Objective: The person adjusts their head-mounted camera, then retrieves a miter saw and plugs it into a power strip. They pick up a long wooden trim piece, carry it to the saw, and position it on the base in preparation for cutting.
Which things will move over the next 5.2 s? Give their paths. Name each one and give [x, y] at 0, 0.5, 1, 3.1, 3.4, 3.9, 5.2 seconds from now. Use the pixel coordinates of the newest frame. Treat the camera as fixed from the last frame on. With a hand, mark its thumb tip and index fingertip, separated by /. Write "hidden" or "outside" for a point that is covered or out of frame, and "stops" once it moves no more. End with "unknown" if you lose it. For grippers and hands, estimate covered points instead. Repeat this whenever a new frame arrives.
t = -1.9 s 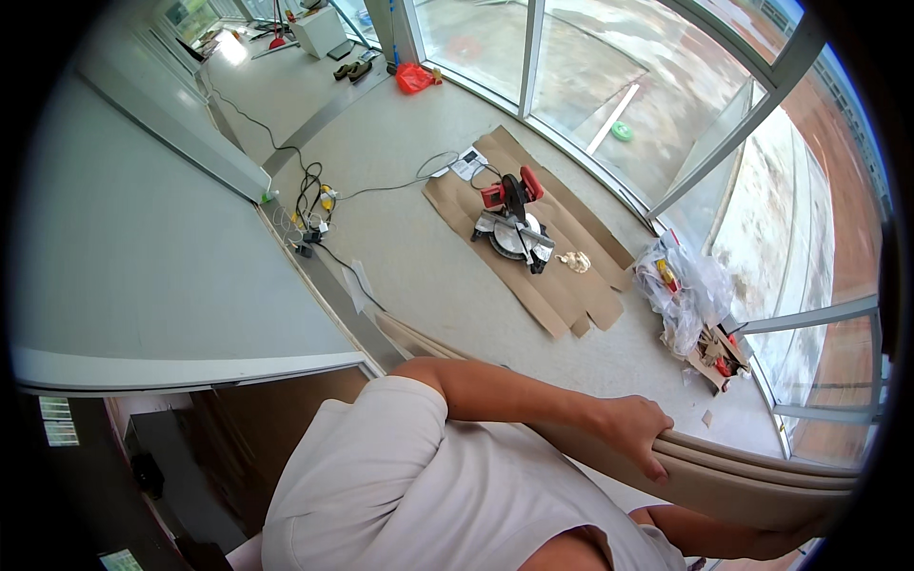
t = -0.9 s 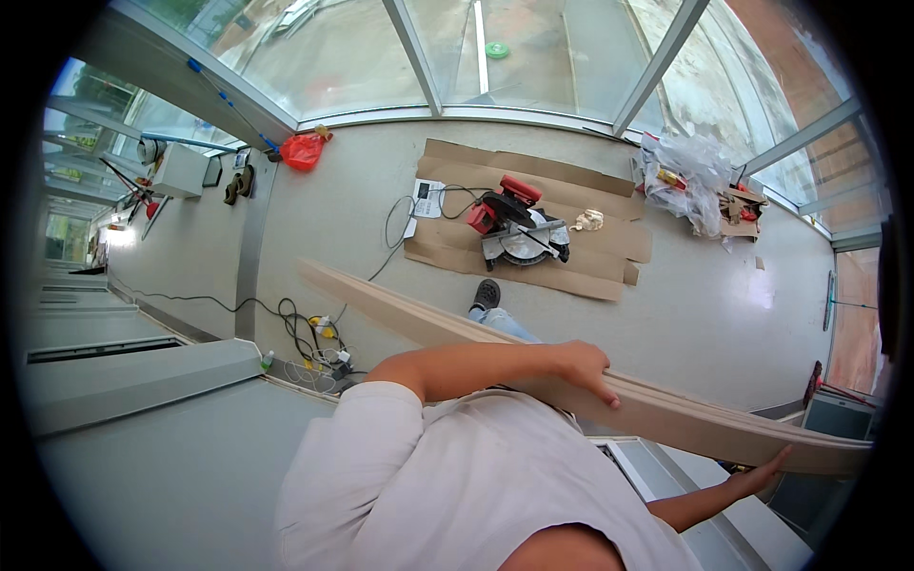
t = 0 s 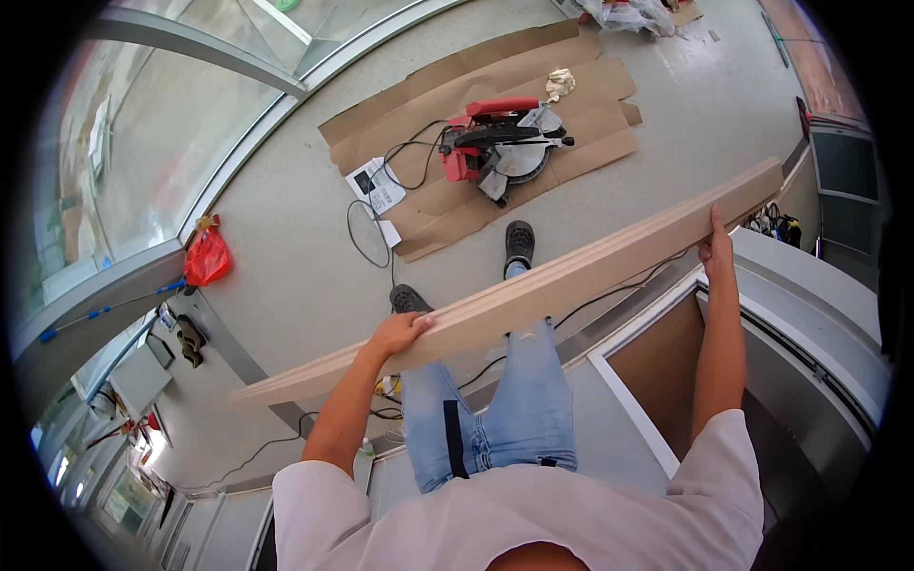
bundle of long wooden trim pieces: [478, 317] [411, 270] [390, 261] [448, 217] stops
red and silver miter saw: [503, 146] [503, 146] [503, 146] [476, 126] [480, 131] [487, 134] [508, 133]
left hand: [432, 320]/[420, 325] [349, 289]/[346, 304] [335, 287]/[333, 296] [468, 210]/[452, 187] [471, 208]/[453, 192] stops
right hand: [716, 205]/[704, 216] [520, 202]/[515, 213] [477, 200]/[472, 204] [563, 139]/[559, 132] [556, 137]/[561, 130] [552, 145]/[556, 147] [507, 191]/[501, 199]

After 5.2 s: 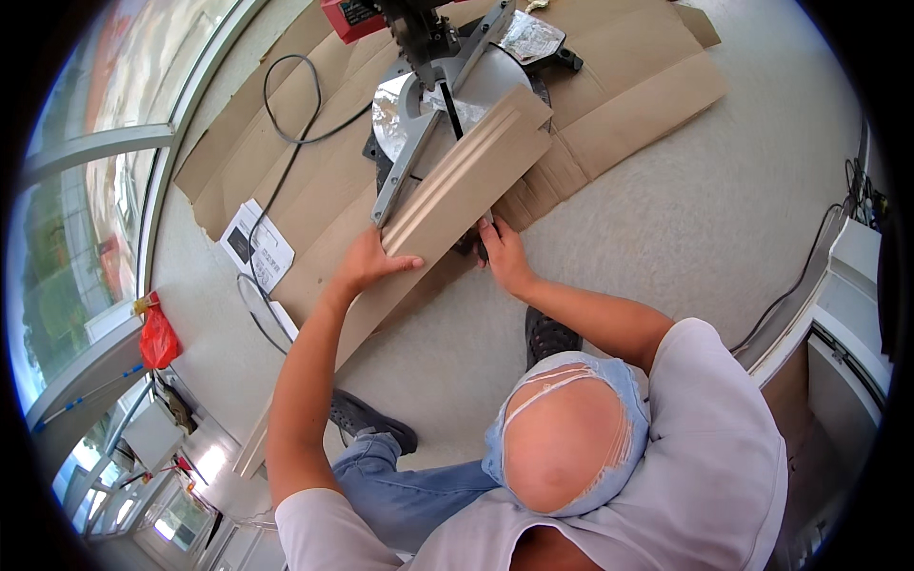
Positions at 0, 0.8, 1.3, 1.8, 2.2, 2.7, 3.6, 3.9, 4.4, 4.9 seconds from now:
bundle of long wooden trim pieces: [374, 293] [368, 342] [296, 389] [262, 339] [266, 327] [257, 332] [274, 312] stops
single long wooden trim piece: hidden hidden hidden hidden hidden hidden [347, 310] [342, 282] [351, 278] [326, 315]
left hand: [420, 265]/[386, 235] [442, 309]/[403, 269] [348, 350]/[313, 341] [297, 302]/[273, 299] [306, 298]/[273, 274] [289, 284]/[268, 269] [366, 300]/[351, 298] [373, 254]/[352, 248] [409, 190]/[392, 181] [404, 186]/[383, 183]
right hand: [485, 218]/[480, 234] [559, 261]/[554, 254] [630, 228]/[622, 217] unknown

